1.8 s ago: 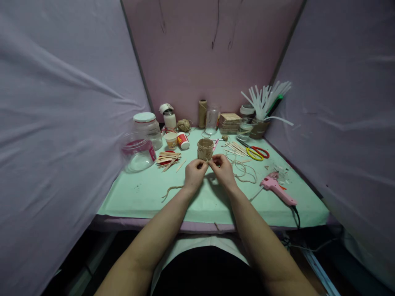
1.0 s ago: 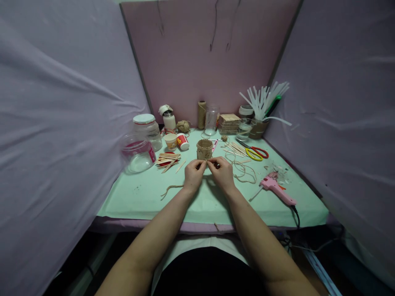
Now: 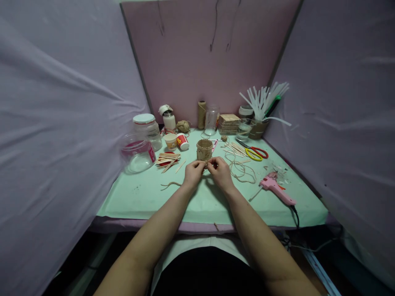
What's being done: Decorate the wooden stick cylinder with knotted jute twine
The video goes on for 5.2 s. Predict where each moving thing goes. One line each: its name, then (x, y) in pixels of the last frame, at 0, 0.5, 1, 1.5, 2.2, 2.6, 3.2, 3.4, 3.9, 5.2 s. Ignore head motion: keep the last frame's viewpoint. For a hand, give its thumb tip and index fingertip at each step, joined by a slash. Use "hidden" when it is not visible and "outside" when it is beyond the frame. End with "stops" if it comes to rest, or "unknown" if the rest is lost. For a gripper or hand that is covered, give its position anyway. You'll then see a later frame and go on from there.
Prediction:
left hand: (206, 162)/(207, 165) (204, 160)/(206, 163) (209, 165)/(210, 167) (208, 164)/(209, 165) (211, 164)/(211, 163) (212, 164)/(211, 164) (207, 163)/(208, 165) (207, 164)/(209, 165) (210, 164)/(211, 165) (213, 165)/(213, 167)
right hand: (209, 163)/(208, 164) (207, 161)/(207, 163) (216, 157)/(216, 160) (210, 159)/(211, 162) (214, 156)/(214, 158) (210, 160)/(210, 164) (211, 161)/(211, 161) (210, 163)/(207, 156) (210, 160)/(211, 162) (213, 159)/(216, 164)

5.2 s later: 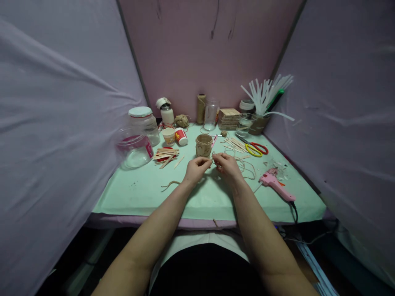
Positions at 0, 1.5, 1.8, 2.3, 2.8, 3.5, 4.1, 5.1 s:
left hand: (213, 161)/(212, 163) (205, 159)/(206, 164) stops

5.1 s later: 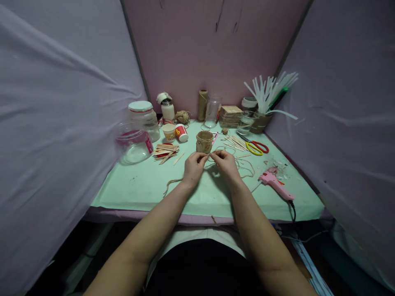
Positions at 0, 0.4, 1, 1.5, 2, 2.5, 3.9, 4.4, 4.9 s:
left hand: (208, 156)/(208, 158) (208, 158)/(208, 159) (207, 159)/(208, 160) (205, 157)/(207, 158) (207, 158)/(208, 160) (207, 154)/(205, 154) (203, 151)/(202, 152) (201, 152)/(200, 149) (209, 155)/(208, 151)
right hand: (210, 153)/(211, 155) (211, 155)/(211, 156) (216, 150)/(218, 155) (211, 155)/(208, 154) (215, 153)/(214, 156) (222, 145)/(213, 148) (220, 161)/(219, 163) (225, 161)/(223, 163) (209, 155)/(209, 151)

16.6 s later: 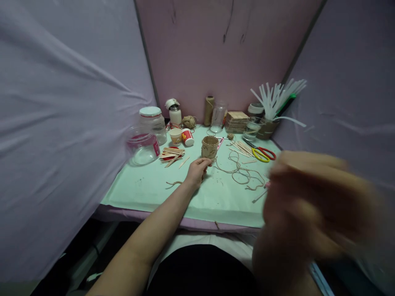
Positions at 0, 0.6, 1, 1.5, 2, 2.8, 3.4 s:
right hand: (262, 232)/(264, 221) (213, 157)/(211, 159) (214, 158)/(213, 158) (213, 160)/(213, 161) (212, 161)/(212, 163) (216, 159)/(215, 161) (224, 155)/(222, 159)

